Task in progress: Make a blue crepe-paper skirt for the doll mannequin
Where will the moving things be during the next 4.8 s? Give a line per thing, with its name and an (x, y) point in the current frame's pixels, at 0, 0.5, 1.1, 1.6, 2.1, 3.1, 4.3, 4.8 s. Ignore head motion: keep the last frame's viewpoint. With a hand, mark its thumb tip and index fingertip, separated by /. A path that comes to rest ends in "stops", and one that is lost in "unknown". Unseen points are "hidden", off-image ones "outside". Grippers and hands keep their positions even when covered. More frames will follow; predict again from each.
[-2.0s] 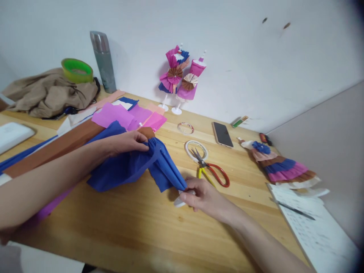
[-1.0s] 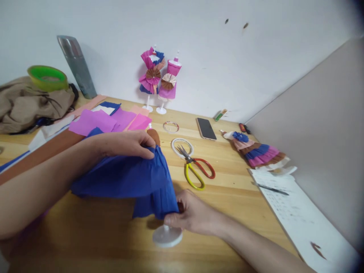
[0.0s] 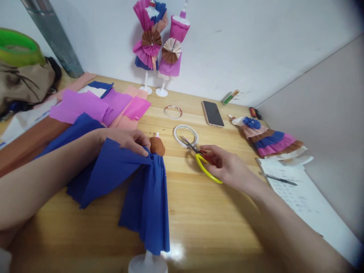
doll mannequin with brown bodice and blue skirt: (151, 202) (151, 203) (153, 203) (153, 204) (154, 206) (141, 204) stops
blue crepe-paper sheet: (104, 168) (102, 170) (104, 169) (103, 169) (103, 168) (87, 140) (77, 117) (87, 123)
scissors with red and yellow handles: (201, 157) (192, 162) (179, 154) (179, 154) (177, 155) (189, 156) (189, 165) (195, 175)
left hand: (148, 157)/(141, 158) (145, 162)/(140, 161) (146, 163)/(141, 162) (144, 165)/(141, 162) (144, 166)/(141, 164) (108, 94)/(103, 98) unknown
right hand: (200, 163)/(197, 150) (193, 165)/(181, 154) (185, 153)/(171, 150) (184, 151)/(173, 153) (183, 155)/(169, 154) (196, 156)/(178, 153) (192, 164)/(187, 160) (168, 180)/(167, 187)

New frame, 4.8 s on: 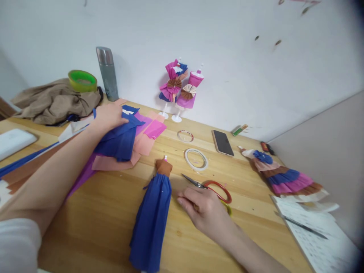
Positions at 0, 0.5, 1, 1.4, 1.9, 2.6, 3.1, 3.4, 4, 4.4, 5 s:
doll mannequin with brown bodice and blue skirt: (152, 215) (152, 215) (152, 215) (152, 215) (152, 215) (152, 215) (152, 217) (152, 217) (157, 204) (162, 187) (161, 179)
blue crepe-paper sheet: (119, 135) (121, 134) (122, 133) (142, 114) (134, 126) (126, 128) stops
right hand: (181, 196)/(178, 203) (176, 160)/(174, 163) (172, 155)/(172, 157) (178, 150)/(185, 130) (183, 146)/(186, 130) (194, 175)/(195, 179) (172, 162)/(159, 155) (170, 160)/(160, 158) (195, 150)/(185, 153) (214, 147)/(200, 146) (203, 146)/(200, 141)

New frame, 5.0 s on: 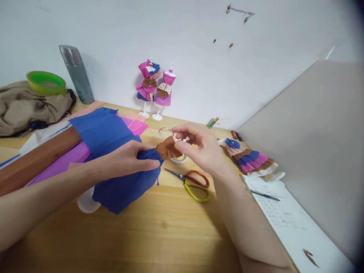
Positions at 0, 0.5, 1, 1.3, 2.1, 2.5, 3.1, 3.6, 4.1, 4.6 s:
doll mannequin with brown bodice and blue skirt: (135, 176) (136, 181) (136, 174) (137, 170) (137, 179) (137, 177) (136, 150) (136, 143) (154, 163) (153, 165)
left hand: (162, 163)/(155, 166) (165, 163)/(158, 171) (159, 154)/(159, 161) (160, 154)/(159, 159) (162, 157)/(162, 165) (159, 151)/(160, 161) (142, 125)/(154, 134) (133, 120)/(143, 128) (139, 148)/(146, 148) (139, 148)/(148, 148)
right hand: (173, 140)/(171, 135) (171, 141)/(169, 145) (186, 129)/(180, 135) (184, 135)/(185, 139) (182, 138)/(185, 147) (186, 133)/(186, 137) (150, 158)/(152, 162) (154, 178)/(154, 168) (186, 172)/(181, 168) (198, 188)/(187, 181)

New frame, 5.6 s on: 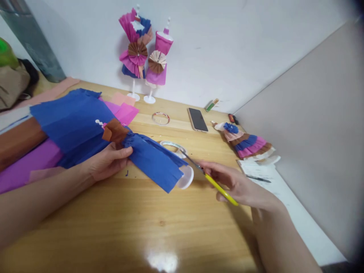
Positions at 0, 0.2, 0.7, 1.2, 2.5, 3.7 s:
doll mannequin with brown bodice and blue skirt: (149, 156) (149, 161) (155, 188) (145, 197) (145, 197) (150, 195)
scissors with red and yellow handles: (207, 176) (211, 177) (216, 179) (213, 182) (206, 182) (203, 251)
white tape roll: (173, 150) (173, 150) (173, 150) (173, 150) (146, 128) (142, 131)
left hand: (136, 149)/(141, 143) (135, 151)/(142, 145) (143, 166)/(153, 162) (135, 166)/(118, 170) (146, 133)/(144, 135) (128, 161)/(132, 166)
right hand: (210, 194)/(196, 164) (225, 200)/(201, 173) (230, 199)/(202, 174) (218, 203)/(200, 176) (203, 191)/(196, 174) (199, 227)/(192, 245)

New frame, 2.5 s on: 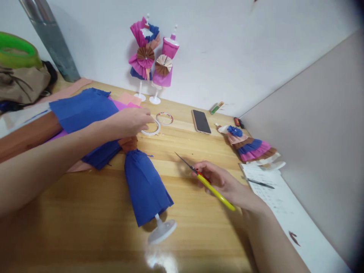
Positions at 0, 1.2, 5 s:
scissors with red and yellow handles: (201, 177) (192, 230) (165, 175)
left hand: (149, 130)/(147, 132) (131, 154)/(134, 160) unknown
right hand: (199, 186)/(194, 172) (192, 219)/(183, 230) (158, 183)/(153, 163)

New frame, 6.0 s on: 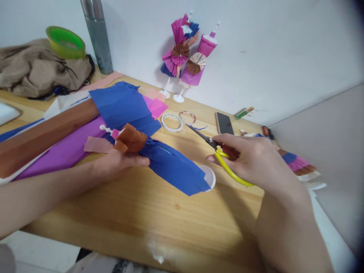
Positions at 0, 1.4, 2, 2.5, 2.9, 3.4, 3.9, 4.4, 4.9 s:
doll mannequin with brown bodice and blue skirt: (165, 161) (165, 166) (164, 166) (166, 170) (170, 171) (168, 177) (166, 186) stops
scissors with red and yellow handles: (220, 150) (198, 158) stops
left hand: (149, 161)/(152, 151) (145, 149)/(152, 143) (146, 150)/(153, 144) (151, 153)/(157, 148) (158, 145)/(163, 147) (157, 147)/(161, 147) (160, 148)/(161, 143) (160, 163)/(173, 156) (154, 160)/(169, 152)
right hand: (209, 153)/(211, 148) (196, 171)/(202, 181) (189, 169)/(206, 182) (174, 161)/(177, 163) (178, 161)/(177, 158) (175, 163)/(178, 169) (172, 169)/(175, 170) (171, 175)/(175, 176) (178, 164)/(170, 159)

